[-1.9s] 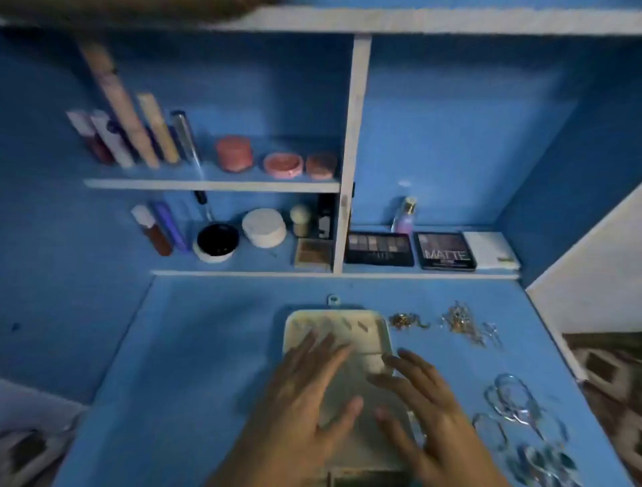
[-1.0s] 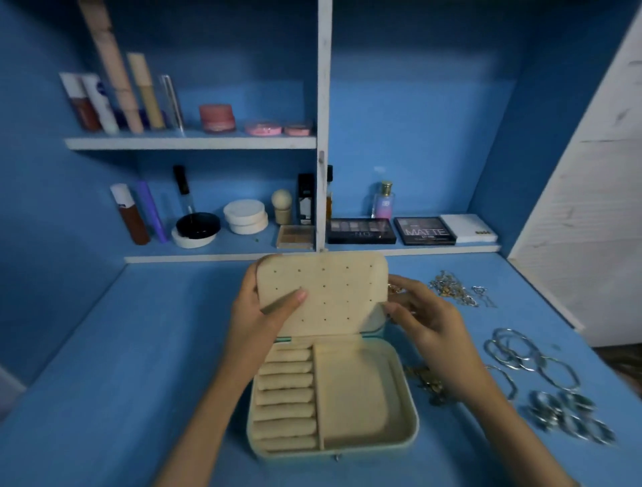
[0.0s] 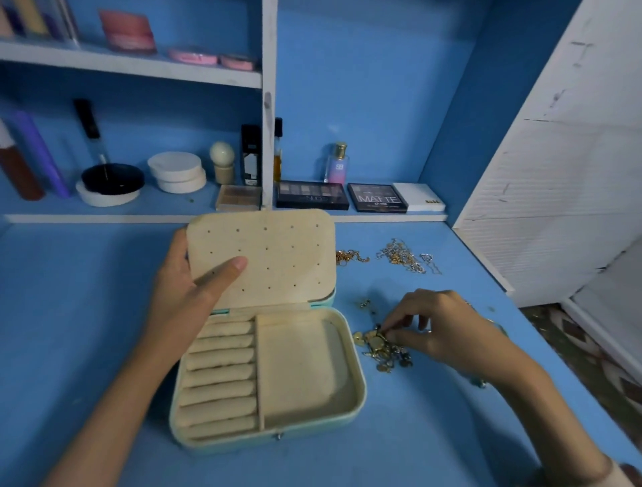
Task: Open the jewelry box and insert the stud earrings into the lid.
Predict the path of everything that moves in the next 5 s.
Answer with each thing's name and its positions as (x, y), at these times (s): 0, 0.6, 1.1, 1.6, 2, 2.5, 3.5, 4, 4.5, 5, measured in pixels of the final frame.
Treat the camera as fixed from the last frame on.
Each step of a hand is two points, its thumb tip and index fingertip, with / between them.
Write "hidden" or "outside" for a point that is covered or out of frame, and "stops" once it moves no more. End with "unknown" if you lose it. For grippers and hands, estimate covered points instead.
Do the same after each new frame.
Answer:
green stone gold stud earring: hidden hidden hidden hidden (385, 329) (377, 302) (327, 245) stops
left hand: (244, 258)/(221, 225) (243, 258)/(222, 225) (272, 213)/(260, 216) (274, 231)/(260, 211) (273, 231)/(259, 209) (279, 228)/(268, 197) (321, 235)/(299, 216) (322, 235)/(298, 217) stops
right hand: (386, 337)/(380, 334) (378, 324)/(383, 328) (394, 325)/(378, 320) (398, 335)/(379, 324) (388, 337)/(380, 328) (381, 306)/(376, 304) (331, 243)/(321, 244) (329, 246)/(325, 247) (330, 246)/(339, 238) (339, 252)/(339, 234)

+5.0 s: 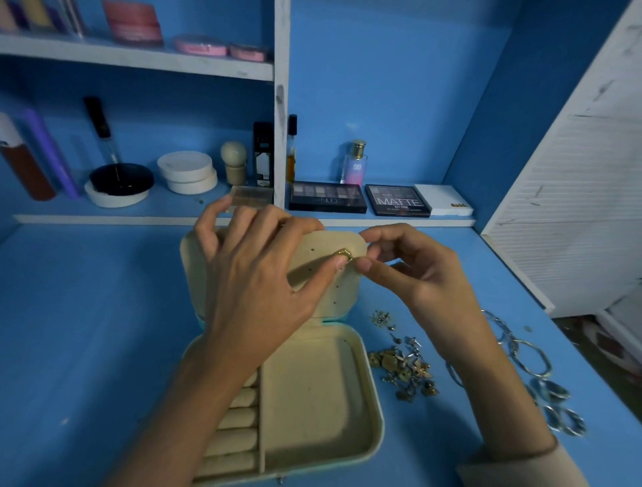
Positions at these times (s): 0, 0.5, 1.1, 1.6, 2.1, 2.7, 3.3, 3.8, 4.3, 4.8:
cream perforated earring flap of jewelry box: (275, 277) (274, 274) (272, 274) (273, 273) (272, 273) (271, 274) (272, 274) (275, 309) (274, 317) (275, 318)
green stone gold stud earring: (344, 255) (341, 254) (340, 254) (339, 253) (339, 253) (339, 253) (340, 254) (357, 311) (357, 323) (360, 325)
left hand: (342, 246)/(309, 227) (340, 242)/(304, 225) (338, 242)/(303, 226) (338, 242)/(303, 226) (338, 242)/(303, 225) (339, 243)/(303, 225) (337, 242)/(303, 227) (348, 287)/(308, 299) (343, 298)/(304, 312) (343, 298)/(304, 314)
right hand: (355, 263)/(356, 244) (414, 316)/(404, 319) (399, 327)/(396, 326) (403, 315)/(403, 315) (408, 314)/(399, 313) (403, 317)/(399, 315) (402, 303)/(399, 308) (381, 272)/(374, 274) (359, 305)/(354, 309) (362, 313)/(351, 317)

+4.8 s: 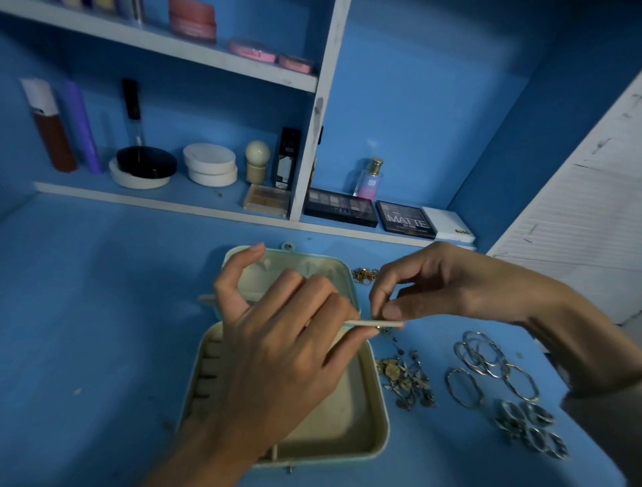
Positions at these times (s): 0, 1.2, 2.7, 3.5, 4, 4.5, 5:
cream perforated earring flap of jewelry box: (301, 313) (302, 315) (297, 274) stops
green stone gold stud earring: (379, 329) (380, 330) (362, 261) stops
green stone gold stud earring: hidden hidden (392, 371) (408, 361) (398, 331) (353, 259) (336, 267)
left hand: (368, 302)/(327, 312) (368, 299)/(330, 315) (355, 253)/(333, 230) (353, 255)/(335, 228) (338, 247)/(335, 229) (325, 247)/(333, 227) (320, 248)/(332, 230)
right hand: (382, 318)/(372, 321) (385, 319)/(375, 326) (400, 366)/(394, 360) (412, 367)/(411, 359) (405, 354)/(394, 333) (357, 262)/(351, 243) (338, 274)/(351, 229)

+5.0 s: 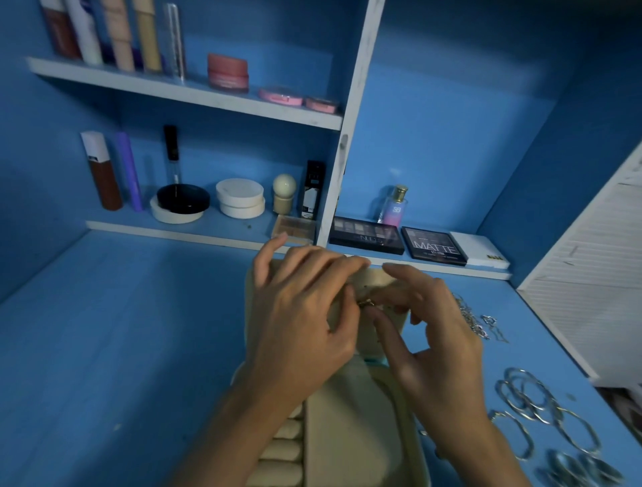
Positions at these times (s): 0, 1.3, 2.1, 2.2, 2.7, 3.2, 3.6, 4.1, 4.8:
green stone gold stud earring: (366, 303) (366, 292) stops
left hand: (349, 284)/(361, 265) (359, 292)/(367, 269) (363, 287)/(363, 266) stops
right hand: (368, 310)/(381, 266) (378, 294)/(378, 285) (449, 327)/(440, 332) (453, 346)/(441, 347) (440, 367)/(435, 366) (433, 371)/(431, 368) (438, 362)/(435, 364) (440, 366)/(433, 364) (435, 362)/(433, 363)

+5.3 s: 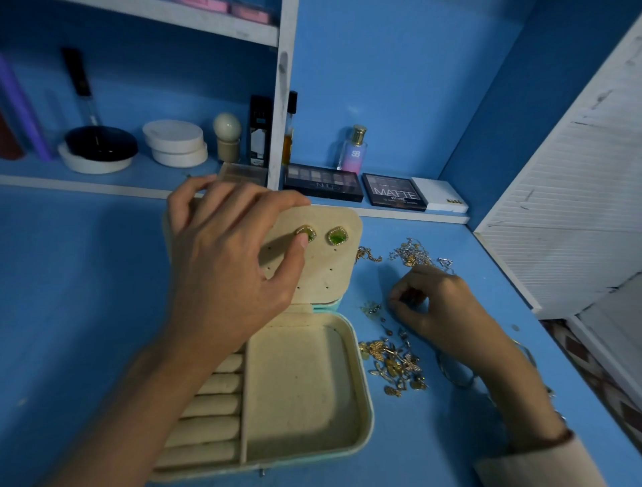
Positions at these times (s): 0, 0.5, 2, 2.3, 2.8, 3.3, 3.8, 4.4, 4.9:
cream perforated earring flap of jewelry box: (265, 253) (266, 258) (267, 316) (267, 317) (268, 322) (262, 288) (262, 257) (265, 257) (269, 257)
green stone gold stud earring: (305, 233) (308, 241) hidden hidden hidden (313, 291) (305, 240) stops
left hand: (305, 228)/(298, 200) (304, 239)/(299, 198) (295, 297)/(286, 308) (293, 296)/(286, 310) (289, 297)/(284, 318) (303, 275)/(286, 273) (303, 240)/(280, 193) (274, 226)/(261, 203) (264, 224)/(258, 202)
right hand: (392, 304)/(390, 306) (390, 261)/(388, 265) (321, 308)/(307, 310) (325, 308)/(306, 316) (316, 319)/(301, 329) (347, 251)/(333, 251) (394, 290)/(383, 297) (415, 339)/(394, 332) (422, 354)/(395, 350)

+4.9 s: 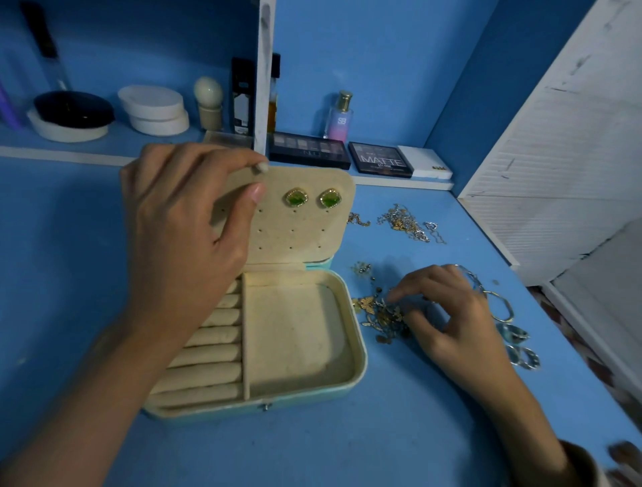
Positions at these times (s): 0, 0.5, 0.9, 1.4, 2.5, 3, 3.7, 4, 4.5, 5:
small gold stud earring: hidden hidden hidden (386, 307) (389, 277) (269, 213) (257, 200) (267, 198) (268, 193) (260, 188)
left hand: (255, 178)/(247, 157) (254, 178)/(246, 157) (256, 178)/(249, 159) (254, 178)/(247, 157) (245, 180)/(252, 155) (236, 179)/(253, 153) (235, 182)/(253, 153) (236, 182)/(254, 152) (237, 182)/(255, 152) (242, 185)/(257, 154)
right hand: (410, 304)/(385, 303) (393, 320)/(381, 315) (393, 315)/(385, 313) (391, 308)/(387, 311) (389, 289)/(379, 271) (270, 217)/(271, 211) (266, 195)/(262, 185) (278, 195)/(284, 188) (277, 190)/(281, 189) (274, 184)/(284, 184)

